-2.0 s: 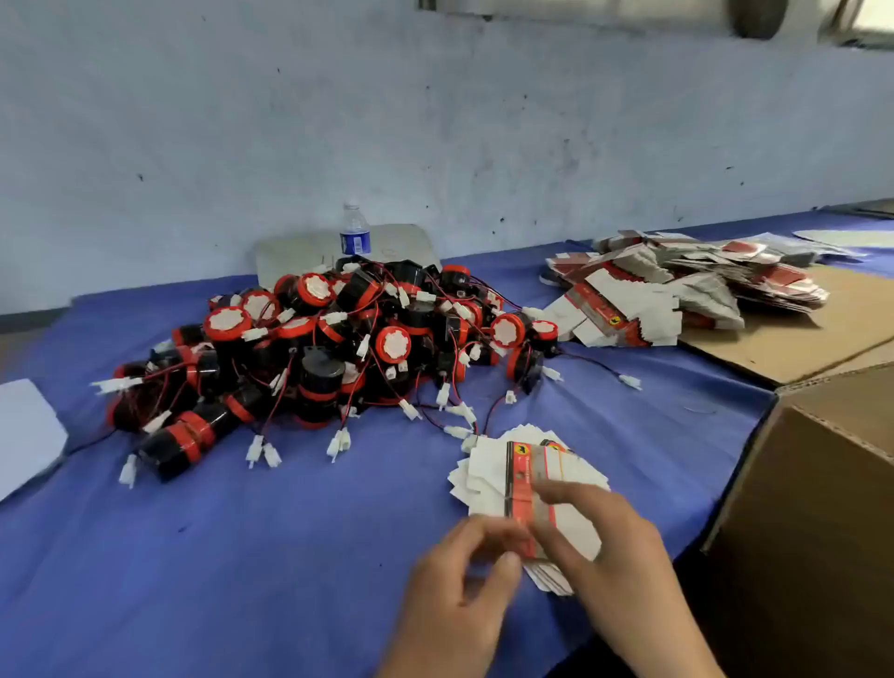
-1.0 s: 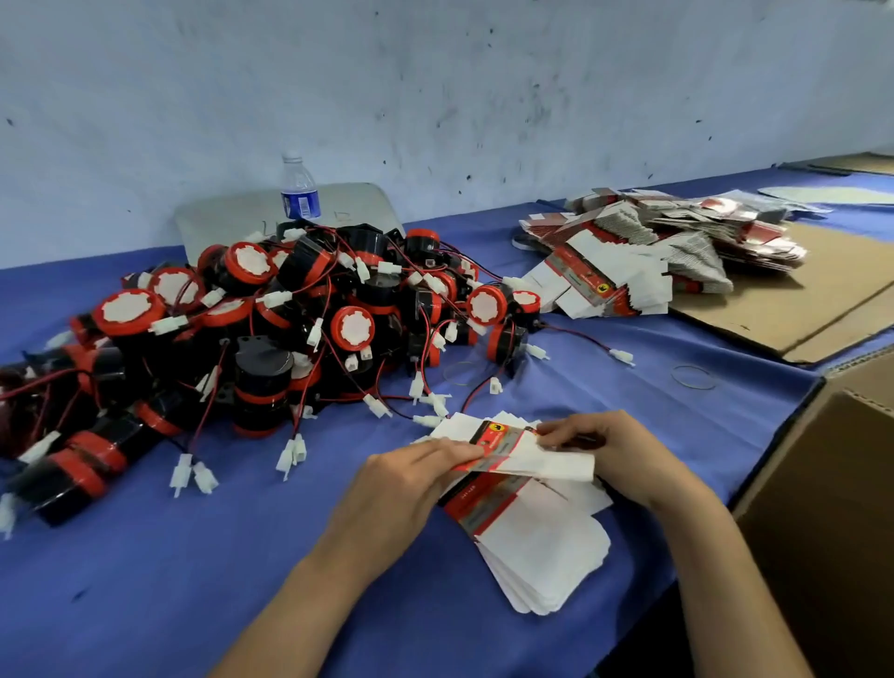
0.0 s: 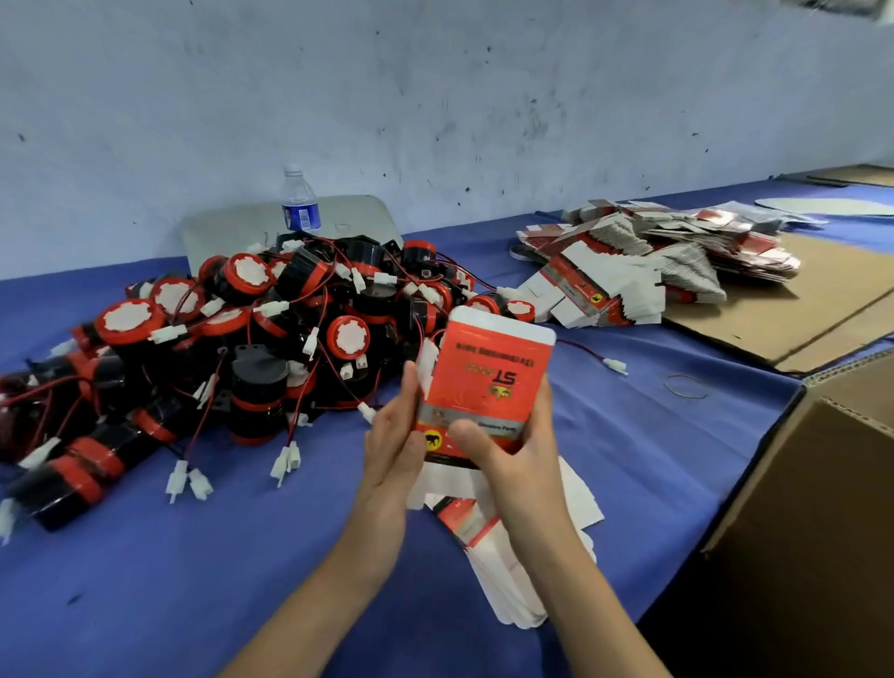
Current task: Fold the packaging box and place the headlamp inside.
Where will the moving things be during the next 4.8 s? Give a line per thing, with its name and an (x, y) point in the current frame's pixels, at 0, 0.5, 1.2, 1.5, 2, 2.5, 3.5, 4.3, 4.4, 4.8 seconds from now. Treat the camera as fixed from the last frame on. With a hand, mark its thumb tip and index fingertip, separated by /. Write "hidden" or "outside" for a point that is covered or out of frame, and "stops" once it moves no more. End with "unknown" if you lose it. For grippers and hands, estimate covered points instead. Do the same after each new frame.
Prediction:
red and white packaging box: (478, 405) (503, 424) (436, 420) (426, 411) (467, 439) (455, 435) (455, 451) (458, 456) (456, 456) (453, 450)
left hand: (429, 427)/(418, 362) (431, 450)/(443, 387) (432, 452)/(390, 389) (459, 456)/(375, 369) (502, 493)/(432, 377) (495, 484)/(463, 389) (498, 492)/(426, 381) (504, 503)/(439, 421) (503, 504)/(437, 419) (496, 494)/(437, 397)
right hand: (439, 427)/(503, 351) (530, 399)/(548, 368) (490, 394)/(473, 346) (450, 407)/(471, 362) (525, 380)/(464, 385) (517, 378)/(473, 359) (477, 391)/(456, 375) (453, 428)/(452, 385) (453, 428)/(441, 371) (484, 420)/(471, 357)

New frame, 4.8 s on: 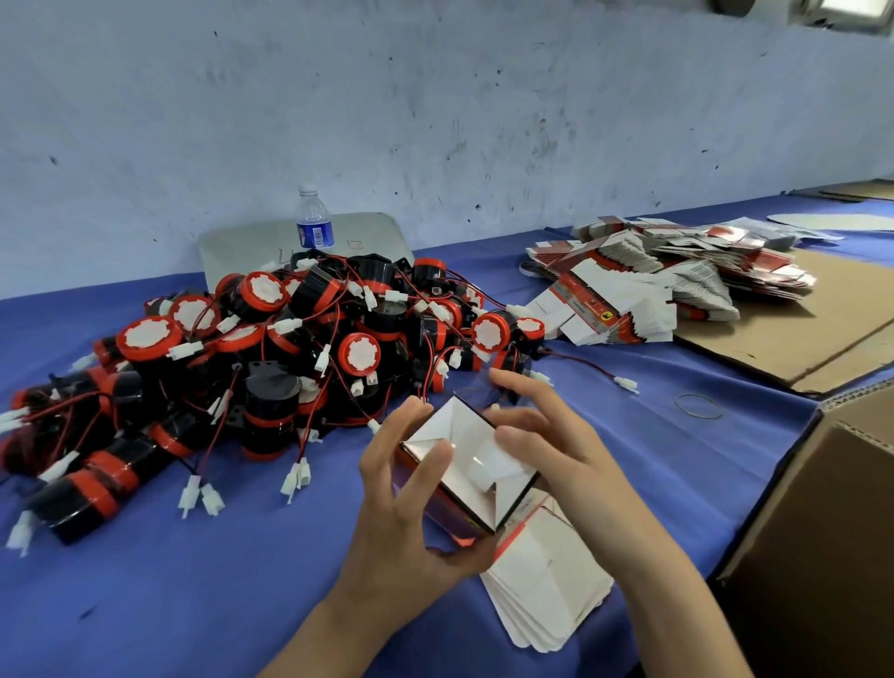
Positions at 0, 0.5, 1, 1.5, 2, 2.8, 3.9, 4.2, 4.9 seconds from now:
red and white packaging box: (462, 471) (503, 498) (486, 465) (469, 455) (471, 459) (482, 469) stops
black and red headlamp: (270, 410) (270, 410) (270, 410) (270, 410) (282, 420) (445, 512) (469, 458) (468, 460) (463, 469)
left hand: (506, 517)/(447, 419) (522, 544)/(490, 448) (499, 508)/(443, 396) (311, 431)/(286, 375) (308, 420)/(265, 389) (423, 481)/(432, 437) (464, 500)/(416, 398) (472, 501)/(418, 392) (470, 494)/(459, 425)
right hand: (494, 441)/(481, 378) (511, 528)/(471, 400) (498, 483)/(479, 367) (497, 481)/(425, 403) (451, 482)/(412, 410) (492, 485)/(550, 407) (459, 467)/(484, 417) (457, 481)/(457, 437) (498, 442)/(481, 418)

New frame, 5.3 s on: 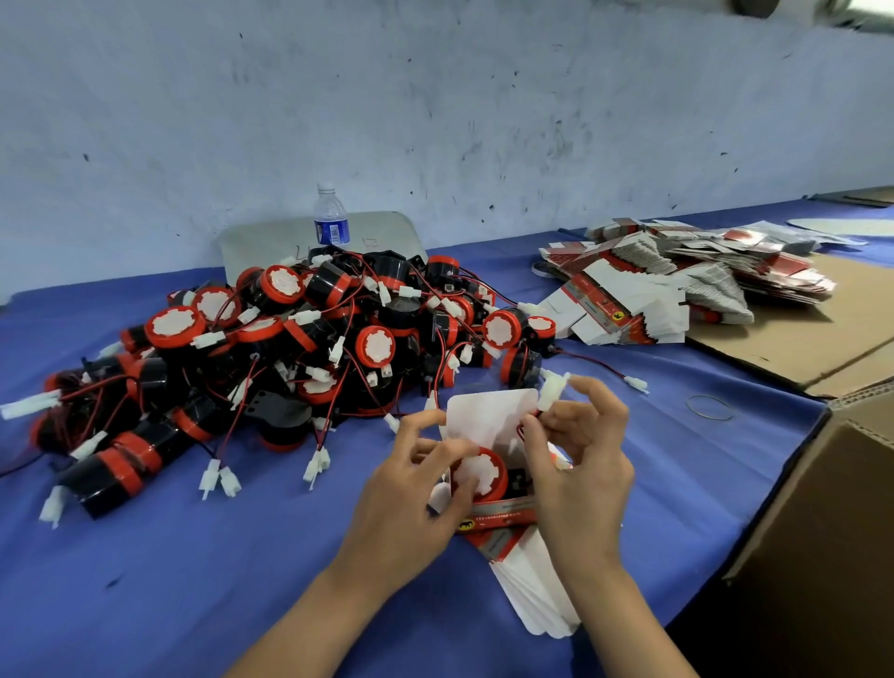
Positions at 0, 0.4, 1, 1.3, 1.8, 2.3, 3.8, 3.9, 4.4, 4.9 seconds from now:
red and white packaging box: (493, 482) (493, 472) (491, 470) (490, 472) (491, 470) (488, 462) (501, 477) stops
left hand: (480, 472)/(477, 454) (489, 508)/(491, 468) (488, 490)/(492, 467) (487, 492)/(494, 457) (480, 521)/(500, 459) (494, 513)/(504, 460) (529, 523)/(509, 473) (524, 519)/(474, 457) (457, 461)/(467, 450) (452, 460)/(461, 448)
right hand: (525, 419)/(559, 384) (535, 409)/(557, 389) (513, 421)/(510, 416) (512, 432)/(508, 403) (517, 458)/(518, 458) (503, 453)/(497, 482) (509, 433)/(498, 419) (498, 447)/(491, 433) (490, 477)/(484, 461) (528, 503)/(495, 477)

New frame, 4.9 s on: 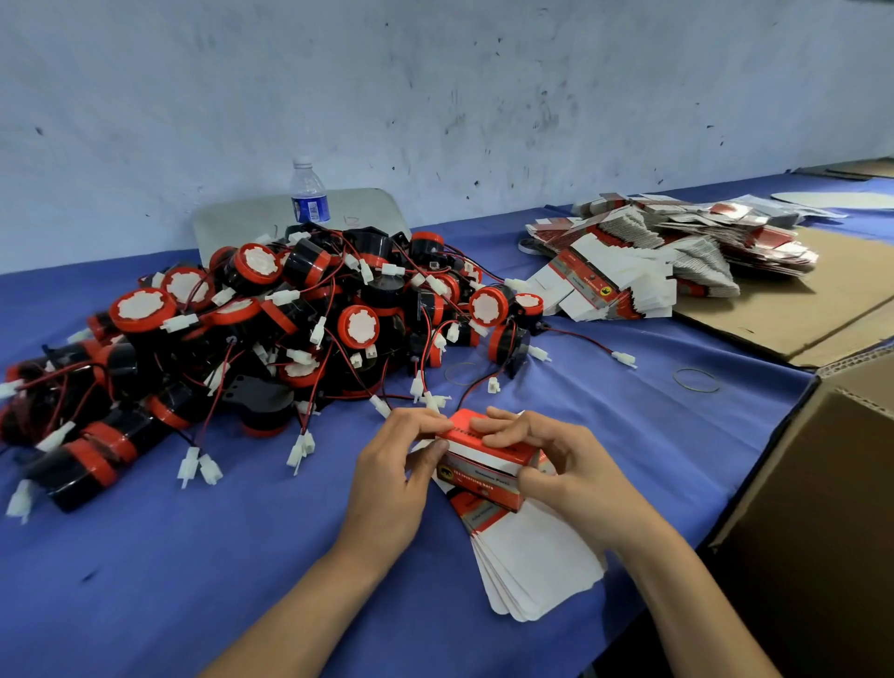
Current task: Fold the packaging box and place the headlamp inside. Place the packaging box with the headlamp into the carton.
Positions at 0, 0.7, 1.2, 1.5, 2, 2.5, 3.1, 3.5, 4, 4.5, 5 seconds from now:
red and white packaging box: (487, 459) (484, 458) (483, 458) (485, 457) (473, 445) (528, 378) outside hidden hidden hidden hidden
red and white packaging box: (520, 524) (520, 524) (520, 524) (520, 524) (520, 524) (520, 524) (520, 524) (529, 500) (525, 500) (525, 505) (531, 500)
left hand: (440, 440)/(449, 427) (437, 436)/(452, 435) (427, 450)/(443, 441) (426, 466)/(439, 449) (470, 472)/(453, 408) (458, 444)/(435, 360) (510, 507)/(518, 442) (529, 590)/(538, 483) (532, 585)/(537, 481) (509, 583)/(519, 491) (453, 487)/(500, 466)
right hand: (518, 480)/(484, 455) (502, 482)/(478, 452) (492, 481)/(478, 463) (488, 478)/(476, 468) (470, 457)/(474, 410) (516, 404)/(552, 356) outside/(864, 295) (550, 480)/(559, 466) (562, 463)/(548, 470) (579, 472)/(560, 470) (560, 468)/(539, 447)

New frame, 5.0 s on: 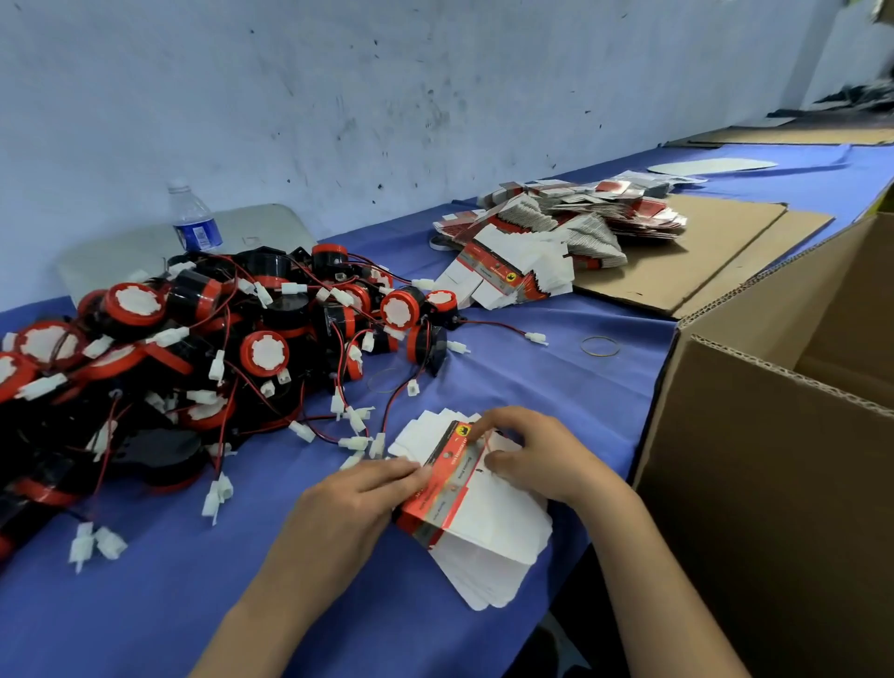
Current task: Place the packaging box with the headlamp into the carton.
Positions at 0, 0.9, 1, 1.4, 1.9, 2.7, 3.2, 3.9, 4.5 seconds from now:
red and white packaging box: (461, 492) (393, 408) (393, 403) (382, 398) (372, 405) (424, 409) (333, 429) (394, 400) (359, 430)
left hand: (384, 498)/(426, 466) (329, 440)/(358, 410) (325, 435)/(364, 412) (315, 428)/(375, 411) (327, 410)/(355, 387) (350, 446)/(338, 375) (385, 452)/(299, 409) (387, 468)/(324, 383) (332, 451)/(332, 387)
right hand: (486, 454)/(463, 439) (460, 407)/(437, 385) (459, 407)/(434, 386) (440, 407)/(422, 382) (402, 415)/(375, 378) (445, 410)/(416, 397) (436, 386)/(412, 422) (387, 422)/(409, 368) (406, 428)/(390, 375)

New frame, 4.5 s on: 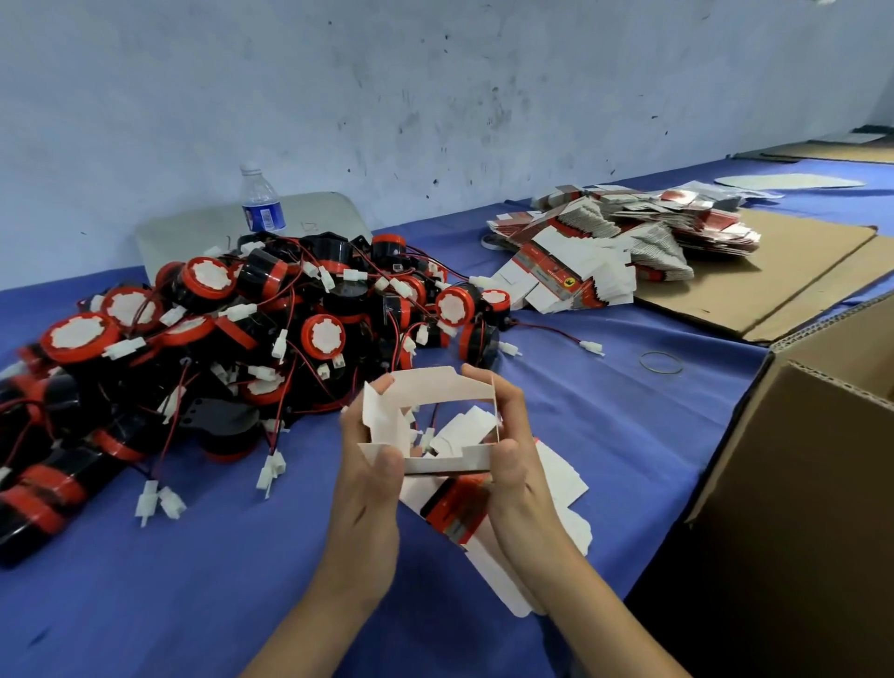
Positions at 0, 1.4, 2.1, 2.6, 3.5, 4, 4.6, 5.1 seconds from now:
red and white packaging box: (430, 424) (399, 440) (456, 484) (452, 488) (462, 517) (456, 484) (446, 483) (468, 423)
left hand: (405, 441)/(399, 377) (386, 432)/(347, 381) (410, 444)/(431, 414) (427, 444)/(425, 404) (440, 451)/(459, 423) (404, 432)/(414, 378) (394, 425)/(414, 383) (257, 434)/(246, 397)
right hand: (483, 427)/(456, 370) (438, 452)/(445, 383) (497, 403)/(467, 430) (467, 415)/(463, 442) (455, 476)/(429, 409) (485, 448)/(436, 408) (465, 474)/(413, 390) (417, 481)/(412, 420)

